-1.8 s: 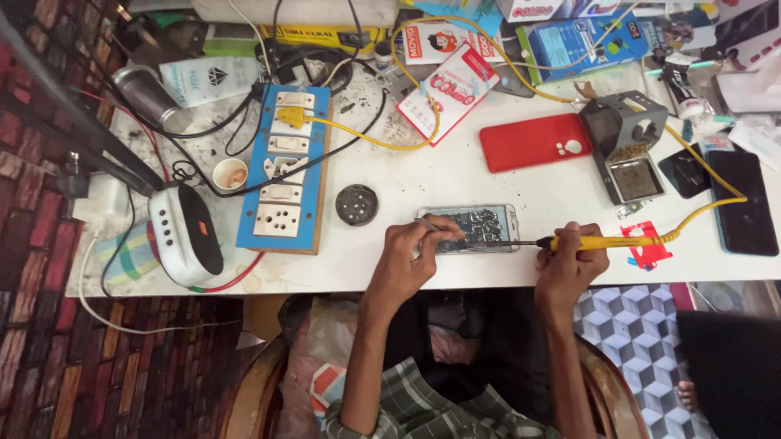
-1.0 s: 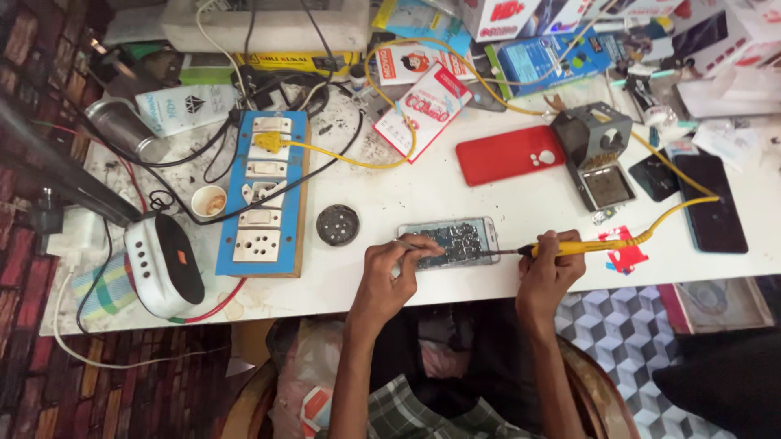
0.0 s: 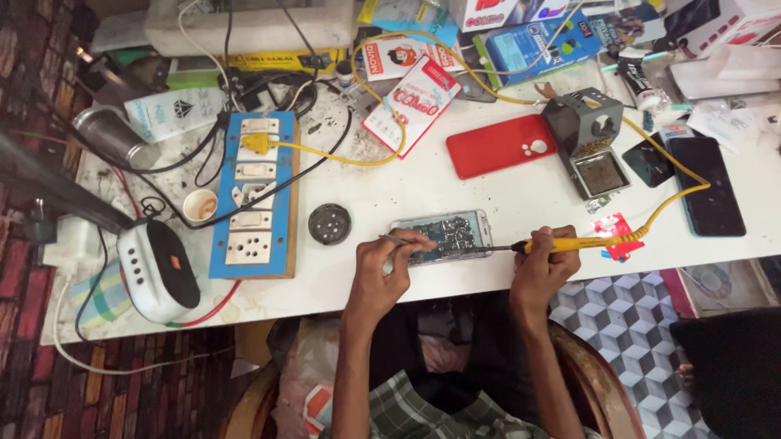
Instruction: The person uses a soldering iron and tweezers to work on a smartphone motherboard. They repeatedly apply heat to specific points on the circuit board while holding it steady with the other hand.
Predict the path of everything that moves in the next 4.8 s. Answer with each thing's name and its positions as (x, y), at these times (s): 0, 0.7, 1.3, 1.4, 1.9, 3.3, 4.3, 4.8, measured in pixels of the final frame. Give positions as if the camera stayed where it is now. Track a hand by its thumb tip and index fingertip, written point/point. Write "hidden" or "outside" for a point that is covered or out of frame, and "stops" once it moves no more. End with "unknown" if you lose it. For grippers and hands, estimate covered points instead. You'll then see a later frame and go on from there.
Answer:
yellow soldering iron: (532, 246) (536, 247) (537, 246) (537, 248) (537, 247) (612, 246) (707, 288) (539, 248)
right hand: (548, 226)/(543, 242) (552, 227)/(546, 242) (553, 229)/(545, 245) (552, 230)/(545, 246) (553, 228)/(547, 244) (631, 241)/(627, 231) (743, 295)/(687, 298) (555, 230)/(539, 243)

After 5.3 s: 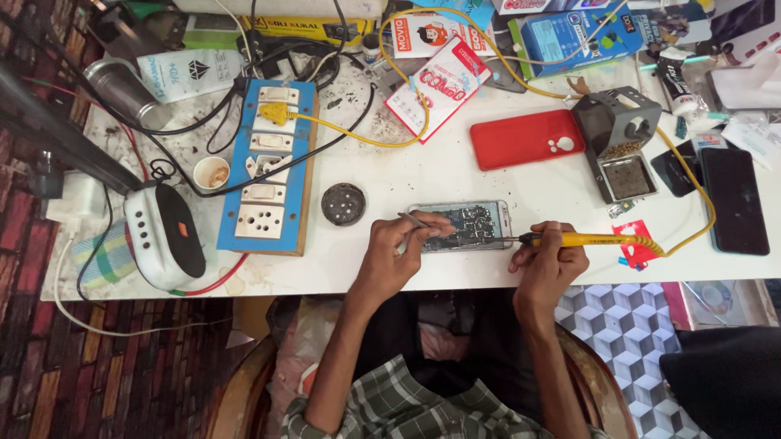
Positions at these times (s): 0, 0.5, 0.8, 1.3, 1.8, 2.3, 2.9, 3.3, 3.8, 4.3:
metal tweezers: (417, 222) (417, 221) (416, 221) (418, 222) (416, 223) (350, 240) (406, 199) (408, 218) stops
left hand: (424, 227)/(443, 226) (424, 225)/(441, 226) (424, 225)/(442, 224) (421, 226)/(441, 225) (421, 230)/(440, 224) (370, 239)/(374, 215) (419, 209)/(436, 197) (421, 224)/(438, 219) stops

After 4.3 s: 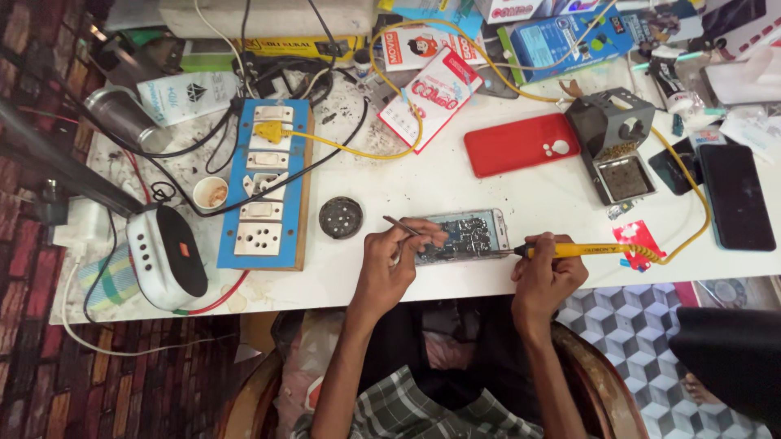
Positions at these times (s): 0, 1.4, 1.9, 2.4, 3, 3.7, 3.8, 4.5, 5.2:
yellow soldering iron: (533, 250) (531, 251) (535, 252) (566, 249) (553, 247) (551, 253) (552, 252) stops
metal tweezers: (406, 228) (404, 233) (406, 235) (404, 234) (406, 237) (410, 241) (409, 239) (602, 305) (388, 245)
left hand: (415, 237)/(435, 228) (413, 239)/(428, 236) (416, 238)/(428, 239) (412, 237)/(424, 239) (413, 239)/(428, 240) (417, 241)/(433, 237) (417, 243)/(434, 241) (619, 330)/(648, 310) (409, 236)/(416, 227)
right hand: (550, 233)/(530, 243) (549, 235)/(532, 248) (555, 237)/(537, 250) (585, 233)/(564, 245) (572, 228)/(551, 242) (569, 234)/(550, 245) (569, 236)/(548, 246) (564, 231)/(545, 242) (570, 232)/(549, 240)

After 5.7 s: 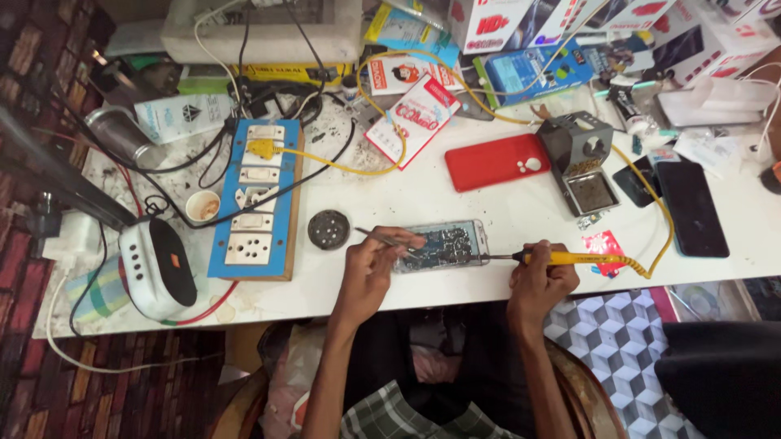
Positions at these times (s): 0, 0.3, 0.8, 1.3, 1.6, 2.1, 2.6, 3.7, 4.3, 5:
yellow soldering iron: (531, 257) (528, 258) (529, 256) (528, 255) (529, 256) (526, 255) (539, 243) (542, 247) stops
right hand: (546, 242)/(527, 253) (544, 241)/(527, 252) (545, 240)/(527, 254) (546, 240)/(527, 252) (548, 239)/(528, 250) (542, 238)/(525, 252) (554, 227)/(539, 240) (554, 231)/(542, 246) (556, 235)/(543, 254) (558, 237)/(543, 252)

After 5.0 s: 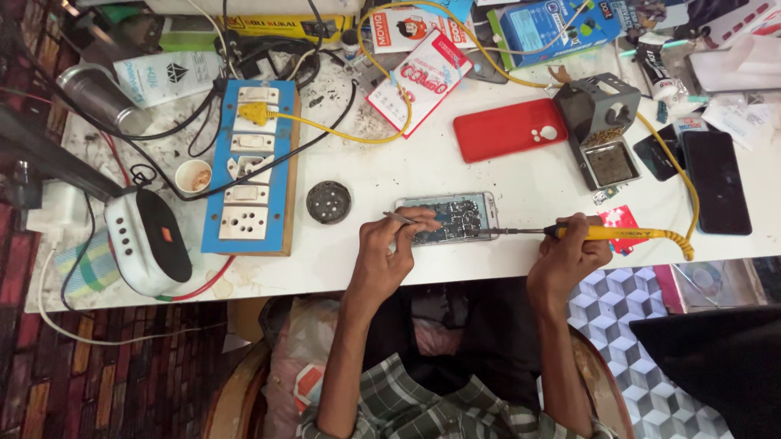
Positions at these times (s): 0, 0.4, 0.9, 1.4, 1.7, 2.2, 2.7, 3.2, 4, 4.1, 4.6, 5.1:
right hand: (580, 216)/(564, 232) (581, 208)/(567, 223) (577, 206)/(561, 222) (578, 207)/(563, 223) (578, 206)/(564, 221) (577, 206)/(563, 223) (573, 212)/(556, 229) (575, 209)/(560, 228) (578, 208)/(561, 225) (579, 208)/(564, 226) (584, 200)/(566, 213) (582, 204)/(565, 216)

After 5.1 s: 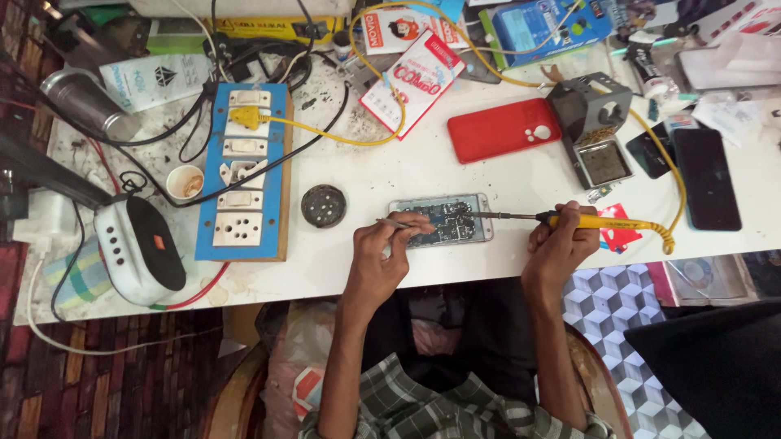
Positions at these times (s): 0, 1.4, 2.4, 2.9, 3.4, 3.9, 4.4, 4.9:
yellow soldering iron: (556, 219) (547, 214) stops
left hand: (405, 228)/(418, 228) (405, 228)/(417, 228) (408, 228)/(423, 224) (406, 230)/(421, 227) (408, 229)/(421, 229) (407, 228)/(423, 211) (406, 217)/(420, 201) (402, 226)/(418, 207)
right hand: (577, 203)/(560, 215) (567, 199)/(552, 210) (565, 198)/(551, 206) (559, 196)/(543, 209) stops

